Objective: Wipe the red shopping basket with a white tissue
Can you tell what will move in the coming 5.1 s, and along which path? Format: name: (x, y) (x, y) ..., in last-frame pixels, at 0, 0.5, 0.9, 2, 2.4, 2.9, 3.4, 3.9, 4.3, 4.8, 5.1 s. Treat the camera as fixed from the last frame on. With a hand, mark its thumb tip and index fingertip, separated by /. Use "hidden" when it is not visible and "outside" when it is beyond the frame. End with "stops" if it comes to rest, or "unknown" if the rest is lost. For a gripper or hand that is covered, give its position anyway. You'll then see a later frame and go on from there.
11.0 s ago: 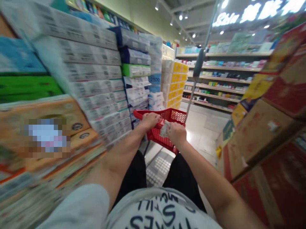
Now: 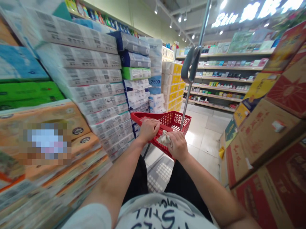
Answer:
crumpled white tissue: (165, 139) (168, 137) (168, 138) (171, 136) (167, 136) (162, 141) (162, 140) (156, 139) (160, 135) (154, 131) (147, 120)
left hand: (160, 123)/(162, 125) (160, 124)/(162, 126) (160, 124)/(162, 126) (160, 124)/(162, 126) (165, 131)/(166, 135) (154, 129)/(158, 134) (151, 129)/(155, 133) (153, 129)/(157, 132) (155, 139)/(158, 129) (151, 130)/(157, 126) (139, 114)/(145, 112)
right hand: (168, 140)/(166, 133) (172, 137)/(171, 135) (172, 138)/(171, 135) (174, 134)/(173, 133) (168, 136)/(168, 134) (164, 139)/(163, 132) (165, 143)/(162, 132) (160, 143)/(155, 133) (162, 138)/(158, 129) (158, 136)/(156, 125) (151, 138)/(150, 132)

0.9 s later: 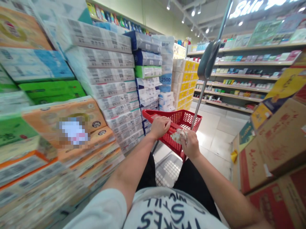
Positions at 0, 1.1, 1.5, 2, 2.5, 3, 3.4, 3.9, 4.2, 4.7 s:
crumpled white tissue: (178, 136) (180, 134) (176, 134) (171, 138) (172, 138) (166, 136) (170, 133) (165, 128) (157, 117) (163, 124)
left hand: (170, 122)/(172, 124) (170, 122)/(172, 124) (175, 128)/(175, 133) (164, 126)/(167, 131) (161, 125)/(165, 130) (163, 126)/(166, 129) (165, 135)/(168, 126) (161, 127)/(167, 123) (151, 111)/(156, 109) (161, 121)/(161, 119)
right hand: (182, 136)/(181, 133) (184, 132)/(183, 132) (178, 134)/(178, 132) (173, 136)/(172, 130) (175, 140)/(172, 130) (169, 140)/(165, 130) (171, 135)/(168, 126) (168, 133)/(167, 122) (161, 134)/(160, 128) (165, 136)/(166, 131)

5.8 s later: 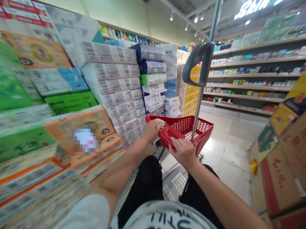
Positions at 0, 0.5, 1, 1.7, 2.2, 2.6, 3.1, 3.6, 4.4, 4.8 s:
red shopping basket cart: (181, 134) (181, 133) (182, 133) (183, 134) (183, 133) (185, 132) (183, 132) (185, 130) (187, 137) (189, 138)
crumpled white tissue: (161, 123) (165, 127) (171, 130) (176, 138) (175, 134) (177, 132) (191, 131) (186, 134) (167, 122) (166, 121)
left hand: (161, 126)/(165, 124) (163, 129)/(167, 127) (168, 134)/(172, 133) (174, 144)/(178, 137) (173, 144)/(176, 137) (180, 152)/(178, 138) (180, 135)/(178, 125) (176, 133)/(175, 139) (170, 133)/(167, 135) (161, 126)/(161, 132)
right hand: (171, 144)/(172, 139) (170, 144)/(171, 138) (169, 141)/(171, 137) (177, 142)/(174, 135) (178, 144)/(174, 136) (179, 141)/(178, 131) (193, 137)/(190, 130) (190, 143)/(185, 136) (172, 131)/(167, 127) (170, 127)/(164, 123)

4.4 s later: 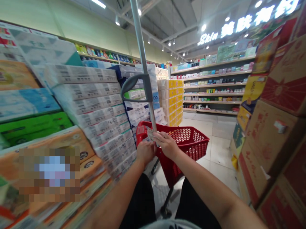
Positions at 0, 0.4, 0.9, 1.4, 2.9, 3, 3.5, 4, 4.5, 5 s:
crumpled white tissue: (151, 135) (149, 134) (149, 138) (152, 142) (152, 133) (153, 137) (153, 139) (155, 138) (161, 147) (161, 152)
left hand: (156, 145)/(153, 148) (146, 139)/(147, 146) (145, 140)/(145, 147) (148, 139)/(148, 135) (150, 141)/(148, 133) stops
right hand: (156, 143)/(151, 140) (154, 139)/(147, 137) (151, 141)/(146, 138) (156, 146)/(148, 140) (155, 137)/(150, 133) (155, 138)/(150, 134) (156, 141)/(151, 137) (158, 143)/(155, 142) (160, 153)/(159, 153) (161, 155)/(158, 155)

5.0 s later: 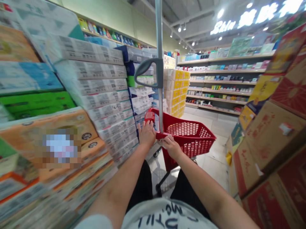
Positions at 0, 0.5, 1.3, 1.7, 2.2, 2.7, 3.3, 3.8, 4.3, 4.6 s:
crumpled white tissue: (163, 141) (159, 141) (159, 135) (161, 124) (161, 126) (158, 116) (159, 108) (158, 123) (162, 136) (159, 134)
left hand: (153, 129)/(152, 122) (153, 129)/(152, 122) (153, 130)/(151, 122) (154, 131)/(152, 124) (154, 131)/(153, 125) (153, 131)/(153, 131) (153, 130)/(153, 126) (152, 130)/(153, 125) stops
right hand: (162, 144)/(160, 143) (161, 140)/(157, 140) (161, 139)/(155, 135) (156, 131)/(152, 129) (155, 129)/(153, 128) (156, 119)/(151, 117) (157, 118)/(153, 117) (157, 128)/(154, 127) (158, 140)/(156, 139) (159, 138)/(155, 136)

